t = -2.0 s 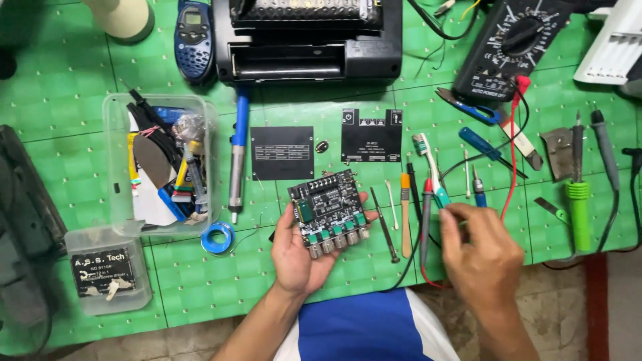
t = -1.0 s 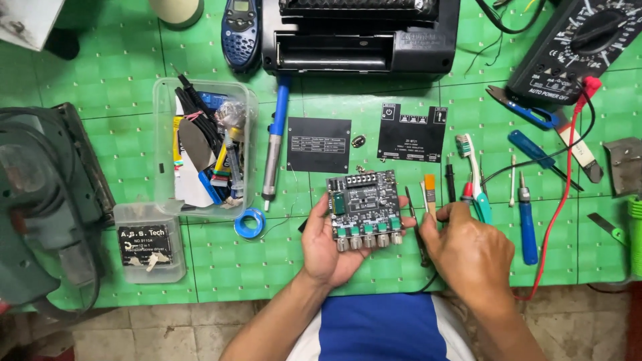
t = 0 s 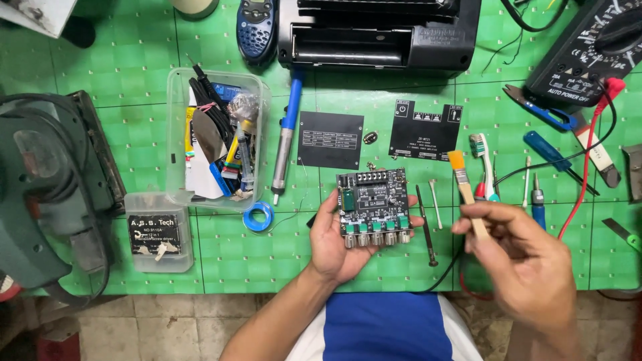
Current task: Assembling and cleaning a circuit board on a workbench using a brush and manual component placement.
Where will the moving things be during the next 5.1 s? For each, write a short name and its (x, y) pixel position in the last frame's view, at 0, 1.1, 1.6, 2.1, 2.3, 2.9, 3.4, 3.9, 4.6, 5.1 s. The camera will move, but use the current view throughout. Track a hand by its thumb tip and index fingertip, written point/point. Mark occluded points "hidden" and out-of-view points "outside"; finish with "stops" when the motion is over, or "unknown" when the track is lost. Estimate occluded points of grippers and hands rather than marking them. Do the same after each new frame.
small wooden paintbrush with orange bristles: (468, 199) (415, 224) (406, 214) (432, 206) (416, 206) (402, 222) (419, 214) (466, 216) (439, 225) (427, 231)
left hand: (339, 189)/(394, 179) (339, 192)/(379, 186) (342, 191)/(386, 186) (344, 192)/(382, 187) (344, 192)/(380, 189) (342, 190)/(380, 186) (343, 190)/(379, 188) (342, 188)/(391, 176) (342, 186)/(398, 179) (342, 184)/(381, 164)
right hand: (475, 234)/(465, 212) (408, 225)/(398, 215) (403, 215)/(390, 213) (424, 201)/(417, 213) (409, 205)/(397, 207) (398, 228)/(390, 219) (419, 216)/(412, 217) (472, 211)/(466, 204) (437, 219)/(463, 226) (483, 178)/(496, 178)

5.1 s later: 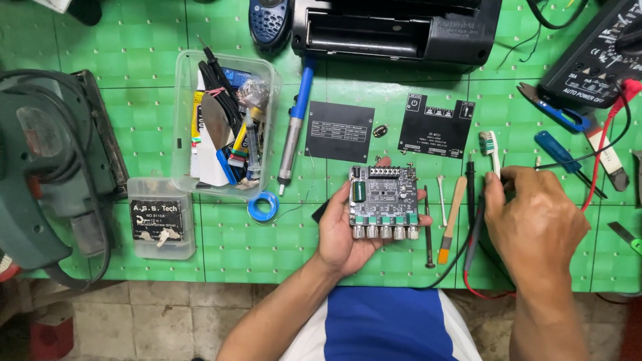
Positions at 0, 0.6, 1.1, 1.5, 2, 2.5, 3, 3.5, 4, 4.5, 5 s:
white and teal toothbrush: (500, 191) (508, 186) (462, 219) (452, 211) (441, 207) (447, 200) (444, 209) (455, 202) (457, 198) (454, 204) (475, 201)
left hand: (352, 177)/(392, 159) (352, 178)/(393, 162) (354, 179)/(395, 162) (358, 182)/(399, 168) (360, 183)/(400, 171) (359, 182)/(398, 170) (358, 182)/(400, 172) (360, 180)/(401, 169) stops
right hand: (494, 177)/(506, 178) (509, 166)/(519, 174) (463, 227)/(447, 200) (466, 216)/(426, 197) (441, 216)/(413, 198) (450, 210)/(419, 192) (444, 221)/(413, 201) (457, 212)/(432, 192) (454, 212)/(433, 191) (450, 216)/(429, 197) (471, 214)/(445, 190)

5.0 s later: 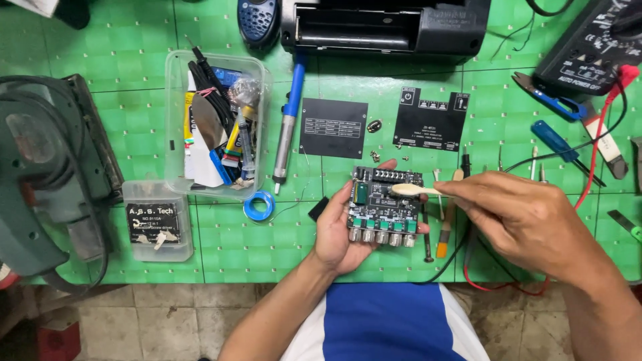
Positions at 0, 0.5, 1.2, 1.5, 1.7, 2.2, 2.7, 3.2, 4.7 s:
white and teal toothbrush: (461, 196) (460, 202) (467, 188) (465, 189) (465, 187) (461, 197) (447, 202) (442, 204) (447, 212)
right hand: (465, 208)/(439, 184) (463, 208)/(425, 201) (472, 192)/(439, 185) (472, 192)/(437, 186) (471, 192)/(438, 181) (462, 211)/(435, 191) (455, 209)/(420, 193) (441, 209)/(413, 194) (447, 222)/(419, 205)

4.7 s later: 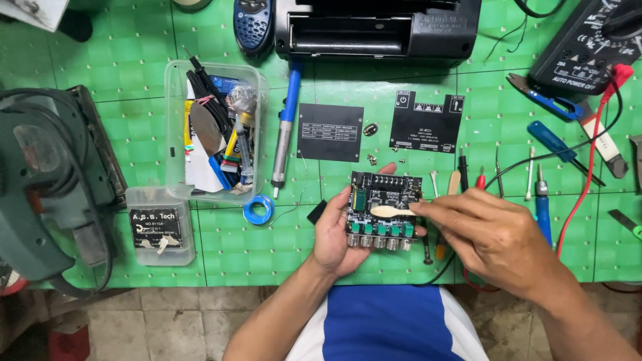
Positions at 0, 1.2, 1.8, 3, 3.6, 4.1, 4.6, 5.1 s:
white and teal toothbrush: (441, 214) (466, 195) (499, 199) (484, 225) (465, 230) (466, 231) (455, 222) (440, 218)
right hand: (443, 223)/(414, 206) (471, 203)/(440, 189) (498, 207)/(481, 189) (475, 230)/(475, 213) (463, 233)/(455, 217) (463, 230)/(454, 214) (448, 230)/(427, 210) (436, 227)/(417, 209)

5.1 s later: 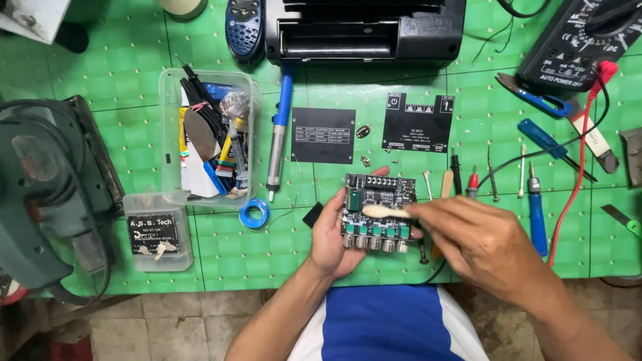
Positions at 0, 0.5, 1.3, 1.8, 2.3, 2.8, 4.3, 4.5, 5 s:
white and teal toothbrush: (432, 218) (443, 208) (437, 220) (438, 211) (432, 213) (437, 216) (448, 208) (448, 212) (458, 206)
right hand: (429, 227)/(409, 209) (442, 219)/(423, 200) (434, 229)/(414, 208) (433, 221)/(414, 202) (430, 221)/(410, 205) (433, 228)/(415, 208) (444, 221)/(426, 202) (450, 223)/(423, 206) (457, 212)/(436, 196)

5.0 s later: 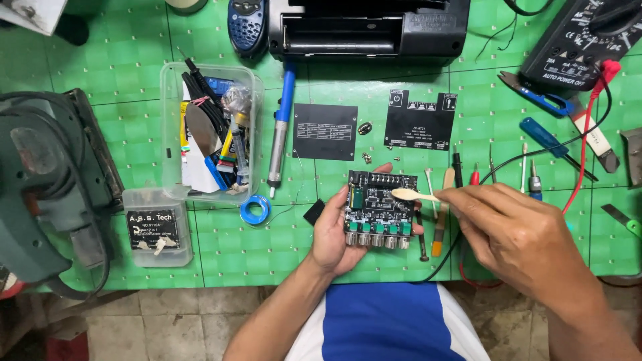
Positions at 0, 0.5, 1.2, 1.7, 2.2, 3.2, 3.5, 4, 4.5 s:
white and teal toothbrush: (460, 204) (454, 209) (459, 206) (462, 205) (450, 222) (437, 221) (443, 213) (445, 211) (448, 216)
right hand: (460, 210)/(439, 194) (456, 216)/(426, 203) (457, 213)/(441, 197) (456, 215)/(444, 196) (439, 230)/(424, 211) (436, 228)/(414, 213) (439, 222)/(423, 204) (442, 215)/(426, 200) (443, 221)/(428, 202)

